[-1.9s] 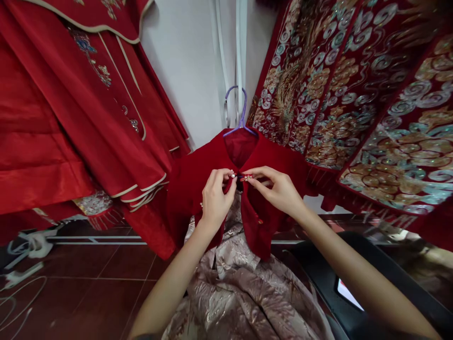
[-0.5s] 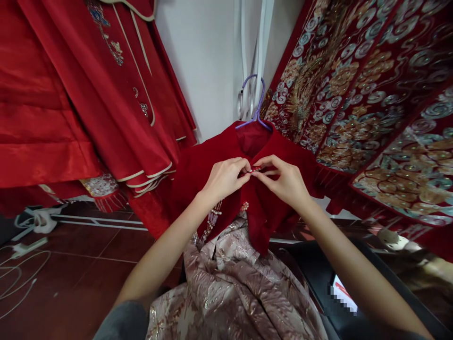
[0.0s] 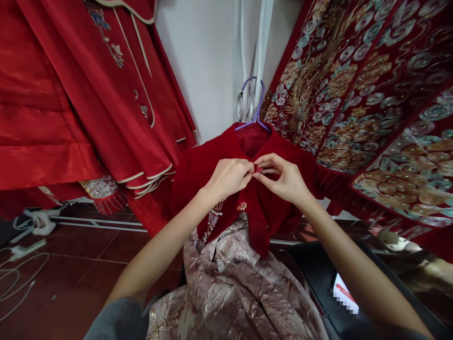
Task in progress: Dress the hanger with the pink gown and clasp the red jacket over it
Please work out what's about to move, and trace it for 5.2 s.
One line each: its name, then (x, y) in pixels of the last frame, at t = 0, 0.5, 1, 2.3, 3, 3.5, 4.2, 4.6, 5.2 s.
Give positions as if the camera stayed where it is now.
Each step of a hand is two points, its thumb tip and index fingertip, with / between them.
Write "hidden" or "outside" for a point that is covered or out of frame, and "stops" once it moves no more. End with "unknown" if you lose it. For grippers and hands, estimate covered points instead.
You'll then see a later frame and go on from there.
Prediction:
left hand: (250, 174)/(253, 178) (249, 182)/(243, 172) (240, 193)/(245, 191) (224, 200)/(220, 193) (218, 204)/(218, 194) (223, 232)/(220, 218) (221, 220)/(218, 213) stops
right hand: (257, 175)/(256, 165) (244, 215)/(261, 188) (253, 220)/(256, 209) (229, 196)/(224, 193) (232, 196)/(228, 193) (234, 227)/(236, 220) (227, 214)/(229, 214) stops

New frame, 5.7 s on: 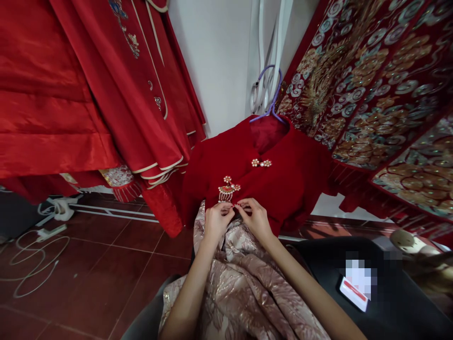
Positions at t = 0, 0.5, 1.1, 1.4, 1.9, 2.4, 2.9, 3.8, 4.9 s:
red jacket with pearl clasps: (256, 178) (256, 178) (257, 176) (256, 176) (256, 177) (259, 177) (266, 176) (280, 174) (271, 144)
left hand: (232, 210)/(234, 206) (222, 209)/(225, 203) (230, 210)/(231, 205) (232, 210)/(231, 208) (228, 193)/(230, 190) (233, 185)/(233, 183) (261, 172)/(262, 168) (267, 164)/(267, 168) (211, 170)/(204, 147)
right hand: (238, 207)/(238, 206) (245, 206)/(244, 205) (241, 209)/(239, 205) (238, 209)/(238, 208) (249, 221)/(247, 219) (259, 224)/(256, 224) (270, 234)/(269, 236) (279, 222)/(274, 224) (311, 173)/(323, 156)

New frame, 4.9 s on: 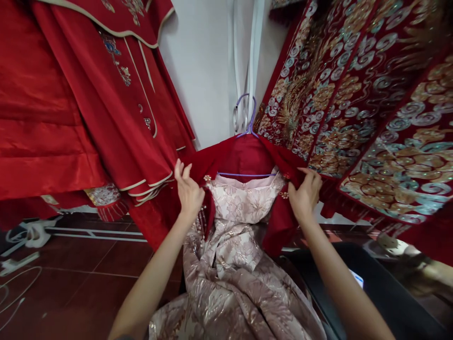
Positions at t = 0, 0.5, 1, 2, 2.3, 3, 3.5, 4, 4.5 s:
red jacket with pearl clasps: (245, 162) (218, 200) (200, 225) (202, 229) stops

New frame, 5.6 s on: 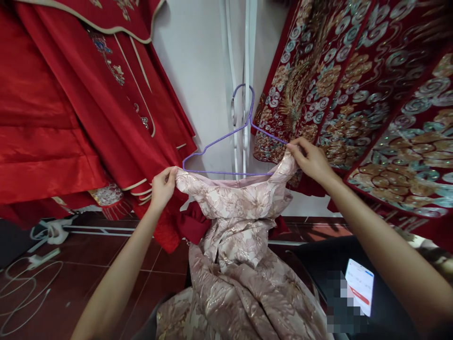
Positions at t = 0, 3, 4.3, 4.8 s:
red jacket with pearl clasps: (193, 225) (247, 166) (239, 164) (236, 187)
pink brocade gown: (241, 261) (239, 291) stops
left hand: (177, 169)/(181, 171) (209, 158)/(198, 149) (205, 171)/(200, 167) (238, 182)/(238, 173)
right hand: (288, 146)/(288, 150) (307, 141)/(307, 143) (293, 189)/(288, 154) (243, 189)/(242, 175)

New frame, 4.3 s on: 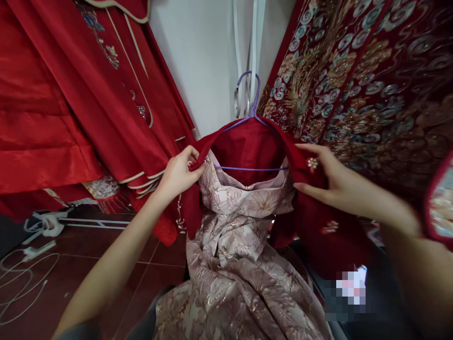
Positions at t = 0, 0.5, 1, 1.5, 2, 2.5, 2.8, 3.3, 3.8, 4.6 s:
red jacket with pearl clasps: (249, 156) (245, 182) (248, 186) (246, 184) (246, 186) (247, 186) (245, 182) (244, 186) (243, 178) (243, 178)
left hand: (206, 165)/(201, 161) (240, 177)/(240, 168) (242, 180)/(240, 176) (245, 178)/(244, 176) (246, 179)/(245, 179) (250, 179)/(250, 180) (235, 185)/(246, 182) (230, 199)/(233, 195) (223, 198)/(217, 190) (221, 193)/(220, 188)
right hand: (299, 185)/(295, 149) (246, 185)/(244, 170) (252, 182)/(253, 176) (252, 175)/(247, 172) (250, 178)/(256, 167) (252, 179)/(262, 167) (241, 218)/(258, 194) (239, 232)/(240, 220) (229, 195)/(232, 187) (226, 190)/(225, 187)

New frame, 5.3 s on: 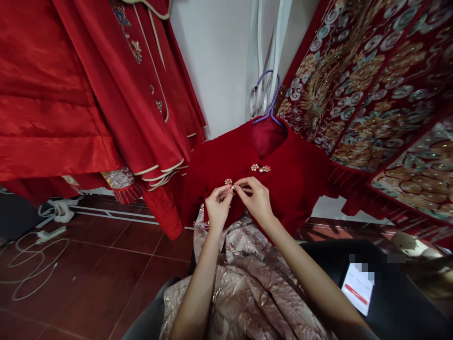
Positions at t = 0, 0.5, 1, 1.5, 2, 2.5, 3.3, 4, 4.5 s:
left hand: (232, 190)/(231, 187) (233, 189)/(231, 186) (233, 191)/(233, 189) (242, 218)/(241, 207) (224, 210)/(212, 195) (225, 203)/(216, 193) (225, 206)/(224, 205) (229, 210)/(226, 205) (213, 209)/(214, 206)
right hand: (239, 186)/(236, 187) (238, 189)/(237, 187) (252, 203)/(250, 198) (246, 218)/(247, 212) (247, 217)/(251, 217) (246, 219)/(249, 218) (238, 213)/(241, 212) (231, 205)/(232, 206) (252, 209)/(248, 203)

